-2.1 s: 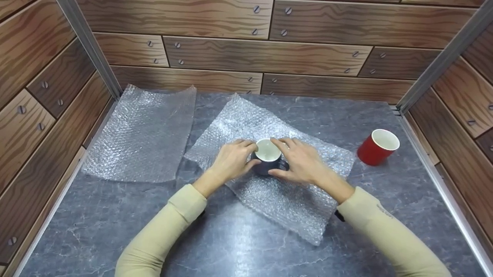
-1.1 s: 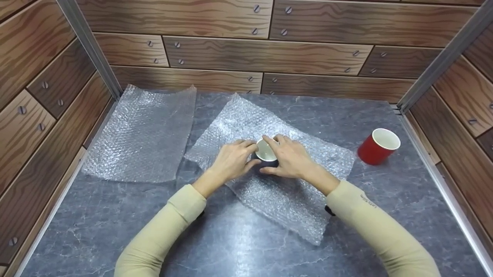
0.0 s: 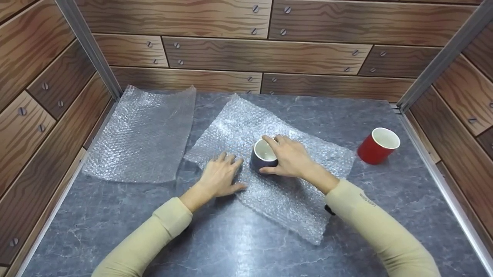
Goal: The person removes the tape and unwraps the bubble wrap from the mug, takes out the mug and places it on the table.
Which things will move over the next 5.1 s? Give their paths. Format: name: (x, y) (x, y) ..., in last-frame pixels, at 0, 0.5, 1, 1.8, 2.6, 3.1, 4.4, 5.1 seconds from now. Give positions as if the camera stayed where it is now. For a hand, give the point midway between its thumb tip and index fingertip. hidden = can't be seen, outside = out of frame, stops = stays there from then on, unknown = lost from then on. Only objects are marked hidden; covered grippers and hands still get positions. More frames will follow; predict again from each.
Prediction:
dark gray mug: (265, 157) (265, 157) (266, 157) (270, 159) (270, 160) (270, 160) (308, 168) (339, 169)
right hand: (268, 157) (268, 157) (271, 157) (277, 160) (278, 162) (278, 162) (315, 170) (346, 172)

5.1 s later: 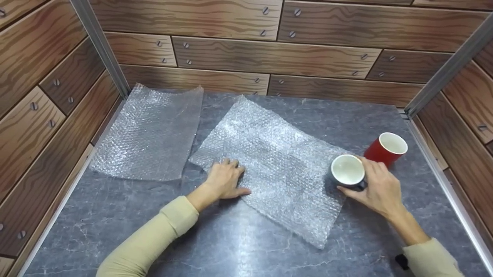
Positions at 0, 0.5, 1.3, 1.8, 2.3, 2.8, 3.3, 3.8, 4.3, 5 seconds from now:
dark gray mug: (345, 173) (368, 175) (384, 181) (387, 181) (391, 184) (394, 180) (396, 178) stops
right hand: (352, 176) (375, 180) (390, 185) (393, 184) (397, 187) (399, 174) (375, 164) (342, 172) (332, 181) (327, 189)

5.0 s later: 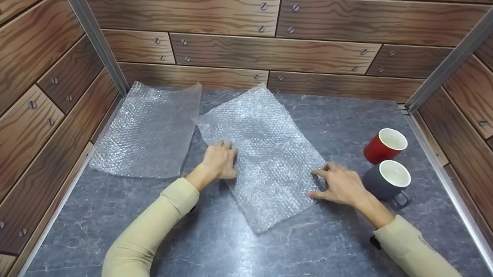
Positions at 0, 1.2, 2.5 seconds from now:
bubble wrap sheet: (262, 155) (260, 143) (254, 141)
left hand: (242, 162) (254, 185) (232, 177)
right hand: (316, 186) (303, 186) (288, 191)

